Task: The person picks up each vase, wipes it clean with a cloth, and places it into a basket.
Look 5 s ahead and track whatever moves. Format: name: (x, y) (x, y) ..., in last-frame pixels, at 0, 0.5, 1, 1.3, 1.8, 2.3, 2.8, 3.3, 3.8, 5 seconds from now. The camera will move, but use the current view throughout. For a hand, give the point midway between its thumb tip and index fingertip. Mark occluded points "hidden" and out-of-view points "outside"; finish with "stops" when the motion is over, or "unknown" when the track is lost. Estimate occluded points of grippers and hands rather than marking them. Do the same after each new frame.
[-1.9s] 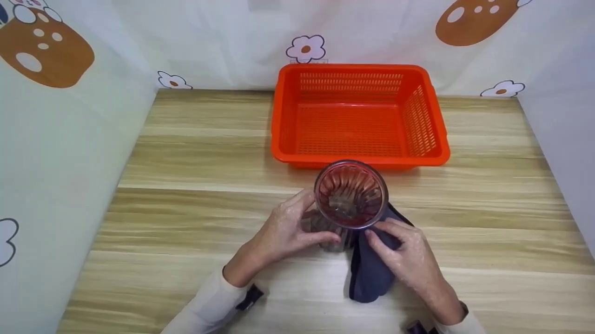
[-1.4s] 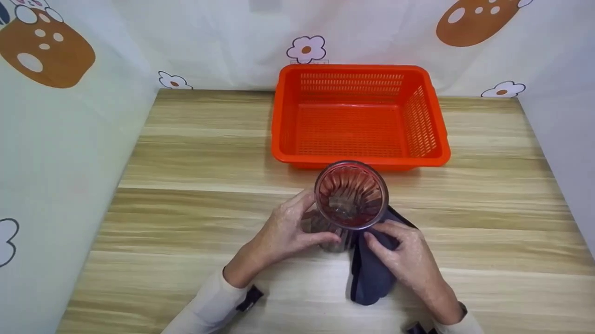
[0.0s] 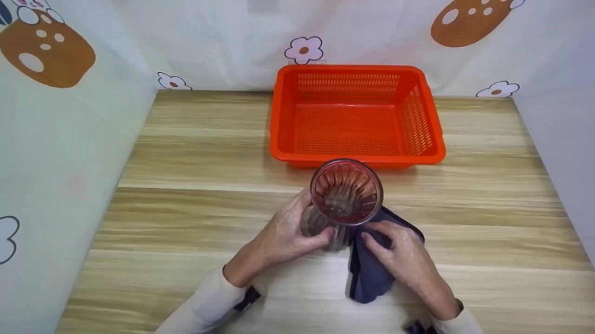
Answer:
gray and pink cloth: (377, 256) (374, 251) (374, 238) (372, 235) (371, 235) (371, 235) (371, 238) (371, 242) (373, 248) (384, 246)
right hand: (359, 234) (363, 231) (377, 222) (375, 221) (369, 220) (367, 222) (365, 223) (365, 226) (364, 229) (387, 226)

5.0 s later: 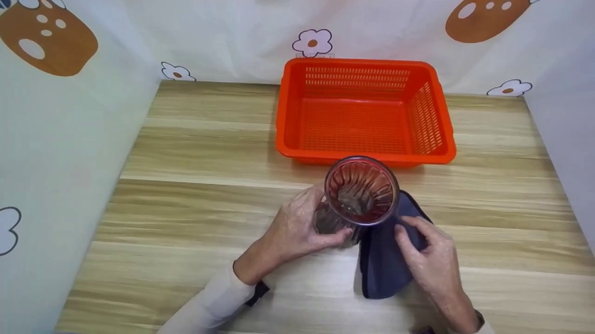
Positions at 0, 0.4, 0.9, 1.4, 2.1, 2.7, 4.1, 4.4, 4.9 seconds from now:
gray and pink cloth: (390, 246) (395, 236) (386, 233) (385, 231) (384, 234) (384, 239) (387, 251) stops
right hand: (394, 226) (404, 216) (382, 217) (378, 216) (375, 218) (375, 223) (371, 231) stops

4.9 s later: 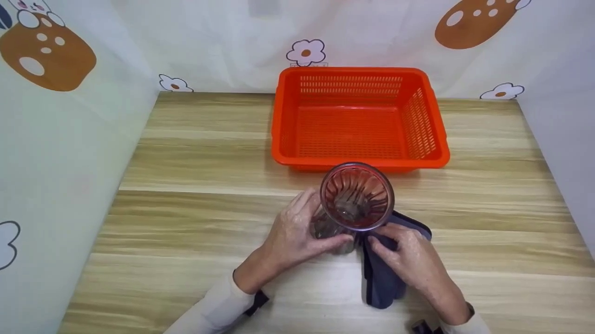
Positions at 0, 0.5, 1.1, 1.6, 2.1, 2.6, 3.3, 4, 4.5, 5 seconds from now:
gray and pink cloth: (387, 259) (387, 260) (384, 253) (379, 241) (376, 241) (375, 241) (375, 247) (377, 255) (380, 258) (381, 260)
right hand: (365, 239) (365, 240) (377, 232) (380, 227) (373, 229) (372, 231) (370, 234) (368, 236) stops

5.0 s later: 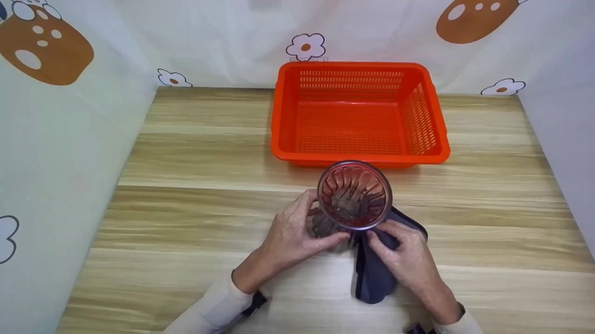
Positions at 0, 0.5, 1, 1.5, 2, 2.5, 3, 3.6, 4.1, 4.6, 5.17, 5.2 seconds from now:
gray and pink cloth: (380, 255) (381, 256) (383, 243) (374, 240) (376, 241) (377, 247) (379, 252) (381, 255) (382, 258) (383, 259) (391, 260) (394, 260)
right hand: (364, 235) (365, 234) (383, 224) (373, 225) (371, 227) (369, 229) (368, 232) (365, 234) (364, 237) (363, 239) (386, 249) (389, 249)

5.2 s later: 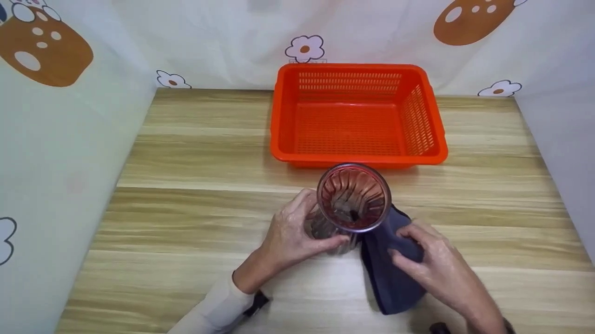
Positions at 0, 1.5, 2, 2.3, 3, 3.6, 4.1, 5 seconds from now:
gray and pink cloth: (393, 260) (411, 259) stops
right hand: (388, 250) (397, 232) (398, 224) (397, 225) (428, 156) (429, 149) stops

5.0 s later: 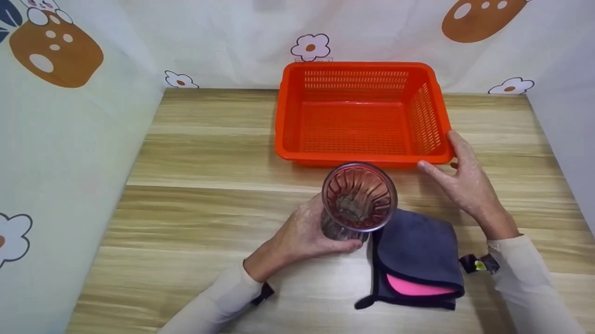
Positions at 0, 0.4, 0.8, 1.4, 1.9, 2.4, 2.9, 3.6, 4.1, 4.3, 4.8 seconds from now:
ribbed glass vase: (352, 210) (352, 209) (349, 209) (333, 205) (312, 193) (302, 183) (292, 168) (291, 149) (297, 136) (303, 130) (322, 118)
left hand: (350, 218) (351, 220) (348, 221) (334, 217) (313, 205) (303, 193) (290, 180) (282, 156) (285, 144) (288, 140) (304, 126)

